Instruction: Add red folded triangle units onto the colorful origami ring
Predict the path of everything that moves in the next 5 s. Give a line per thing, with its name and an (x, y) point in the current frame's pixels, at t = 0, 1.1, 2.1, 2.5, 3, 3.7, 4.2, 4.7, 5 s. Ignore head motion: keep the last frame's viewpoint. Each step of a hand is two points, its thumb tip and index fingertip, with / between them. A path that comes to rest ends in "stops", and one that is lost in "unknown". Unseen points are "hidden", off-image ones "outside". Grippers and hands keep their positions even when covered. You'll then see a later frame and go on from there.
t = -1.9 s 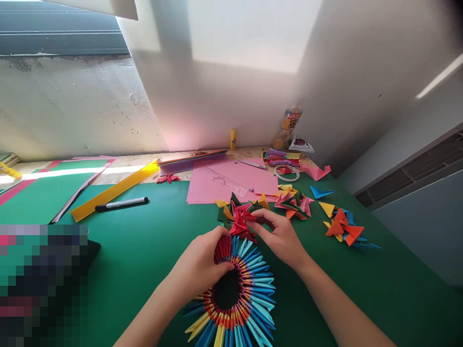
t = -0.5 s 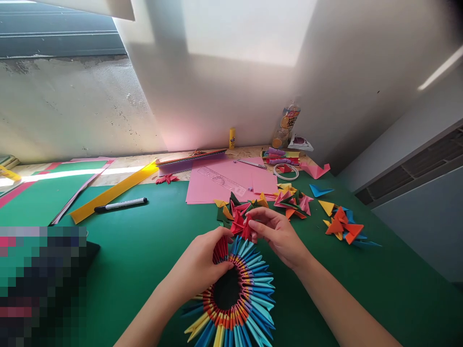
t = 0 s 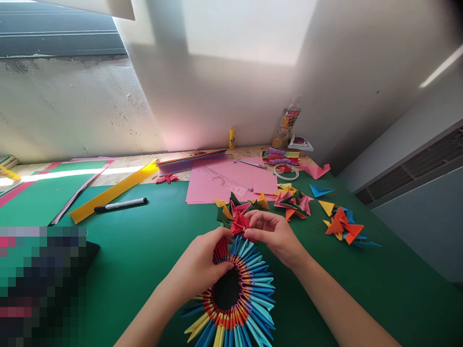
red folded triangle unit: (244, 224) (242, 234) (235, 230) (236, 230) (241, 229) (237, 230) stops
right hand: (245, 233)/(252, 231) (243, 236)/(240, 233) (242, 236)/(242, 237) (241, 237)/(235, 236) (245, 223)/(243, 218) (239, 231)/(236, 225) (237, 237)/(234, 230) (243, 225)/(240, 221) (242, 226)/(238, 221)

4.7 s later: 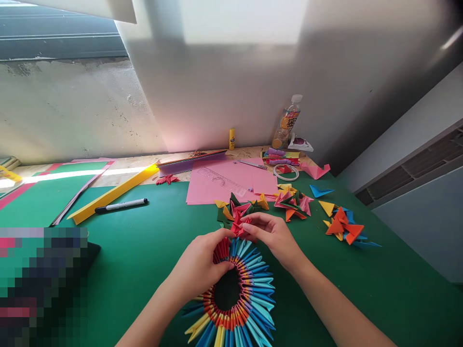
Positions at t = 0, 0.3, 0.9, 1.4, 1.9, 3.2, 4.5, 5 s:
right hand: (243, 226)/(240, 222) (242, 226)/(239, 222) (241, 227)/(239, 222) (241, 228)/(239, 224) (241, 231)/(240, 225) stops

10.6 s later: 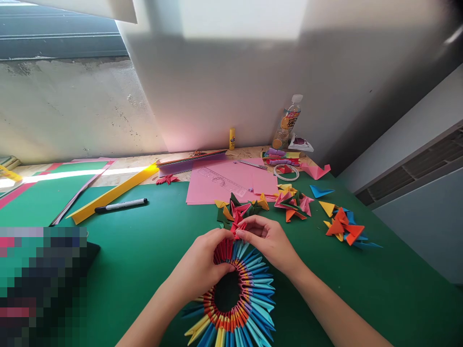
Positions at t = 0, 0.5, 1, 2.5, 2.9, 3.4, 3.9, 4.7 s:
red folded triangle unit: (237, 231) (236, 230) (236, 232) (235, 236) (235, 235) (235, 240) (235, 245) (234, 248)
right hand: (237, 233)/(238, 228) (240, 233)/(235, 223) (239, 241)/(232, 230) (240, 236)/(234, 238) (235, 240)/(235, 232) (236, 239)/(237, 237) (236, 243)/(235, 239) (232, 249)/(236, 243)

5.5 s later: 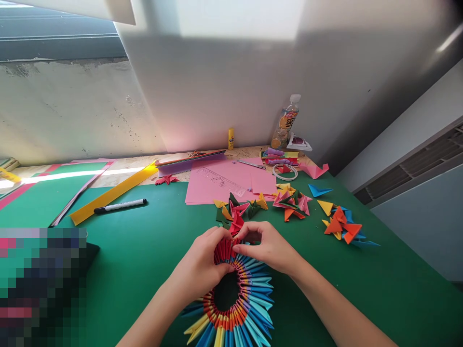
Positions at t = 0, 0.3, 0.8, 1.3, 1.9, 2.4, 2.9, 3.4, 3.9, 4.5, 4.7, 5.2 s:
red folded triangle unit: hidden hidden hidden hidden hidden hidden (241, 232) (241, 229) (241, 228) (246, 223) (249, 221) (252, 223)
left hand: (233, 267)/(234, 248) (234, 267)/(234, 248) (232, 267)/(233, 247) (232, 267)/(233, 244) (229, 266)/(231, 239) (228, 267)/(237, 242) (227, 266)/(235, 243) (227, 267)/(236, 244) (228, 266)/(235, 244) (229, 264)/(238, 240) (229, 263)/(239, 237) (227, 264)/(238, 246)
right hand: (231, 252)/(236, 245) (231, 252)/(236, 246) (230, 253)/(237, 247) (230, 252)/(236, 247) (236, 238)/(232, 243) (234, 243)/(236, 243) (248, 231)/(248, 230) (247, 233)/(248, 235) (245, 229)/(248, 225) (253, 222)/(252, 217) (250, 221)/(250, 214) (253, 218)/(253, 210)

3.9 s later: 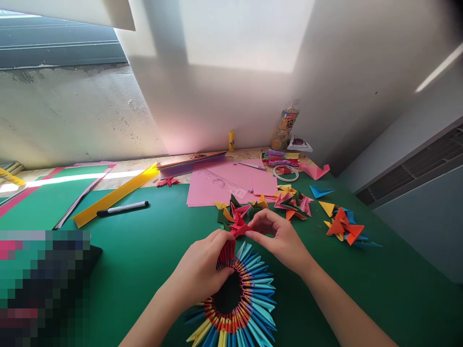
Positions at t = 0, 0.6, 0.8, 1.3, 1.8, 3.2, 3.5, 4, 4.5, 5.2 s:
red folded triangle unit: (242, 229) (247, 225) (250, 223) (253, 225) (255, 236) (234, 231) (238, 229) (242, 229) (244, 223) (240, 230)
left hand: (229, 268)/(237, 246) (230, 266)/(239, 242) (231, 265)/(241, 239) (229, 266)/(240, 248) (230, 265)/(234, 250) (235, 265)/(236, 235) (234, 263)/(236, 238) (233, 262)/(239, 235) (233, 261)/(242, 235) (235, 262)/(242, 236)
right hand: (246, 231)/(249, 227) (254, 224)/(253, 219) (252, 223)/(251, 216) (255, 220)/(254, 212) (257, 230)/(250, 212) (237, 229)/(242, 221) (245, 223)/(251, 214) (246, 227)/(247, 219) (252, 220)/(249, 218) (244, 226)/(243, 221)

